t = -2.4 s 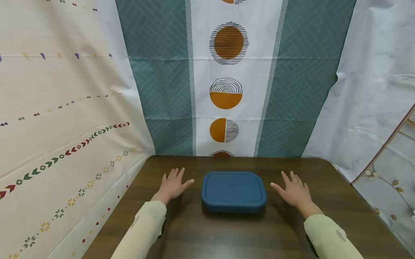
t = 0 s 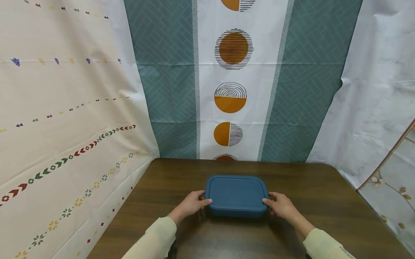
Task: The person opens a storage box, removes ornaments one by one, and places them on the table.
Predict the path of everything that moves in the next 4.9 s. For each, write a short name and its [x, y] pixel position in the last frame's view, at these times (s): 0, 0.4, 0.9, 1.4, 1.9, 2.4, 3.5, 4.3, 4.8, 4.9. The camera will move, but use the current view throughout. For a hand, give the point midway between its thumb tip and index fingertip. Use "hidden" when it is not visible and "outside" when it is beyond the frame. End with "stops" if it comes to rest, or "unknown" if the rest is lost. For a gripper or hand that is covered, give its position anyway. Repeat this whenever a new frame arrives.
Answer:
blue storage box: [238, 203] [238, 203] [236, 202] [238, 198] [239, 195] stops
blue box lid: [237, 193] [237, 193] [236, 191] [237, 189] [238, 186] stops
left hand: [209, 198] [208, 197] [207, 196] [207, 192] stops

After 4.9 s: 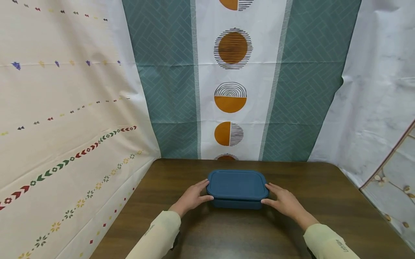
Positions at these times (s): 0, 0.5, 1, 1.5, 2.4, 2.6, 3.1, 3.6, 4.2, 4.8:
blue box lid: [237, 184] [238, 181] [238, 174] [235, 175] [234, 190] [234, 197] [236, 212] [238, 225] [239, 228] [236, 221]
left hand: [210, 190] [209, 185] [207, 178] [204, 179] [200, 196] [199, 202] [199, 219] [201, 233] [201, 236] [201, 230]
right hand: [262, 193] [263, 186] [266, 178] [263, 181] [264, 200] [264, 207] [269, 224] [274, 237] [272, 240] [267, 234]

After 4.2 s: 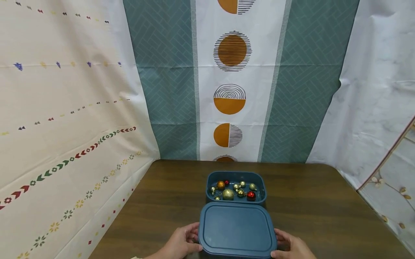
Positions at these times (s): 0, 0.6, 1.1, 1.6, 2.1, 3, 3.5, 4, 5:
left hand: [200, 236] [200, 231] [200, 229] [199, 216] [198, 197] [203, 182] unknown
right hand: [271, 241] [266, 234] [265, 234] [266, 224] [270, 206] [267, 183] [253, 177] [240, 177] [227, 184]

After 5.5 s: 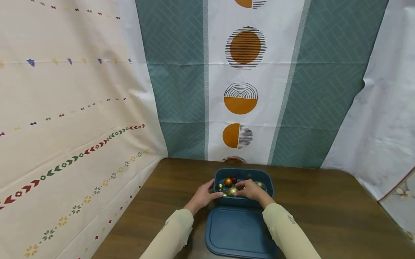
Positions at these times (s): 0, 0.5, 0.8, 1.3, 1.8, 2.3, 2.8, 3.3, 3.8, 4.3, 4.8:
large gold glitter ornament: [233, 191] [233, 188] [235, 182] [245, 174] [264, 170] [285, 171] [296, 177] [295, 186] [290, 190] stops
right hand: [232, 191] [233, 189] [236, 182] [246, 173] [265, 169] [287, 172] [299, 179] [298, 188] [292, 193] stops

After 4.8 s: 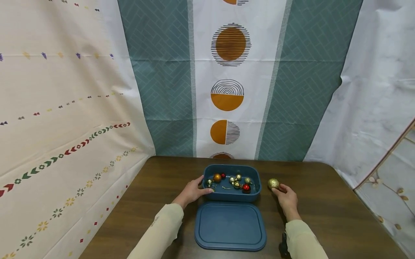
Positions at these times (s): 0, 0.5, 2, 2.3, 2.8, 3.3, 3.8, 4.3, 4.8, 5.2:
right hand: [276, 188] [277, 187] [241, 170] [233, 173] [222, 181] [216, 186] [212, 189] stops

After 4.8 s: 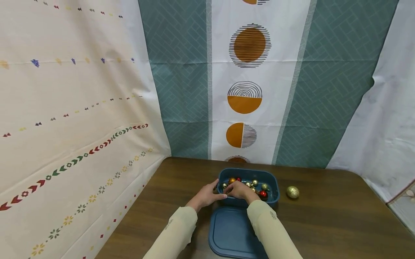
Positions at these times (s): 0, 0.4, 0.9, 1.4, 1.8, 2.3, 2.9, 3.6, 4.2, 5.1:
small shiny gold ornament: hidden [225, 192] [231, 183] [243, 178] [262, 170] [291, 169] [311, 178] [309, 193] [305, 195] [304, 196]
right hand: [223, 195] [224, 193] [231, 185] [243, 179] [263, 171] [292, 170] [311, 180] [309, 194] [304, 196] [305, 198]

